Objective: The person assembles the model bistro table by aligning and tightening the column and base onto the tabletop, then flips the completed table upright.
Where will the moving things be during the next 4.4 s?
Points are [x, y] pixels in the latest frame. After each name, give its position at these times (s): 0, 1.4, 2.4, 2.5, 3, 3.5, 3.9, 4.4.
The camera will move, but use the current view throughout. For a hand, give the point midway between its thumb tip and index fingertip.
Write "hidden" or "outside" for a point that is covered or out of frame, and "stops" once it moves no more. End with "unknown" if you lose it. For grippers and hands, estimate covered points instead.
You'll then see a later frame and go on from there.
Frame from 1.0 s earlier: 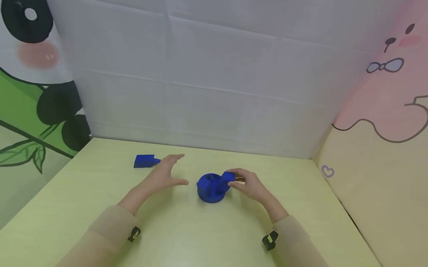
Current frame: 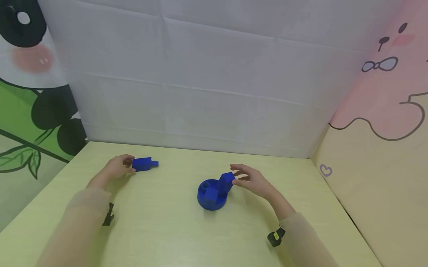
blue model table leg: [143, 164] [143, 164] [151, 155] [155, 154] [175, 159] [192, 172] [196, 175] [196, 178]
left hand: [130, 163] [130, 163] [143, 150] [147, 150] [168, 155] [188, 167] [191, 171] [192, 175]
right hand: [225, 174] [203, 193] [211, 189] [211, 188] [211, 187] stops

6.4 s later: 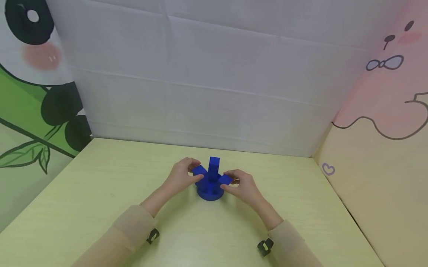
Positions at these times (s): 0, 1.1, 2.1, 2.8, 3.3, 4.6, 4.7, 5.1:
blue model table leg: [201, 174] [206, 174] [207, 176] [208, 177] [210, 178] [204, 180] stops
left hand: [196, 169] [202, 167] [205, 173] [207, 172] [209, 177] [202, 178] stops

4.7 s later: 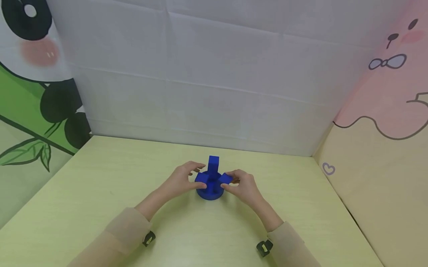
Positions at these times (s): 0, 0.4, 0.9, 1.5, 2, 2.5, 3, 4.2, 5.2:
round blue model tabletop with legs: [210, 187] [210, 187] [210, 186] [210, 187] [210, 187] [210, 188] [213, 184] [215, 180] [217, 181]
blue model table leg: [203, 179] [203, 179] [201, 178] [200, 178] [200, 178] [201, 178] [207, 169] [211, 159] [216, 159]
left hand: [200, 175] [199, 179] [197, 176] [197, 176] [197, 177] [197, 176] [205, 167] [205, 151] [203, 181]
right hand: [218, 180] [218, 180] [218, 179] [218, 179] [218, 179] [217, 176] [218, 182] [216, 179] [224, 170]

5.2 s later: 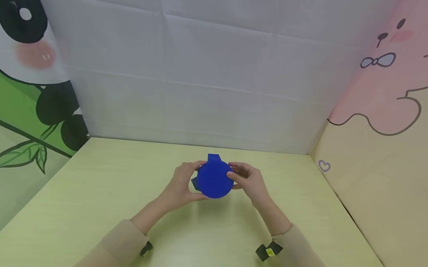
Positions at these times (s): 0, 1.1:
left hand: [201, 180] [201, 169]

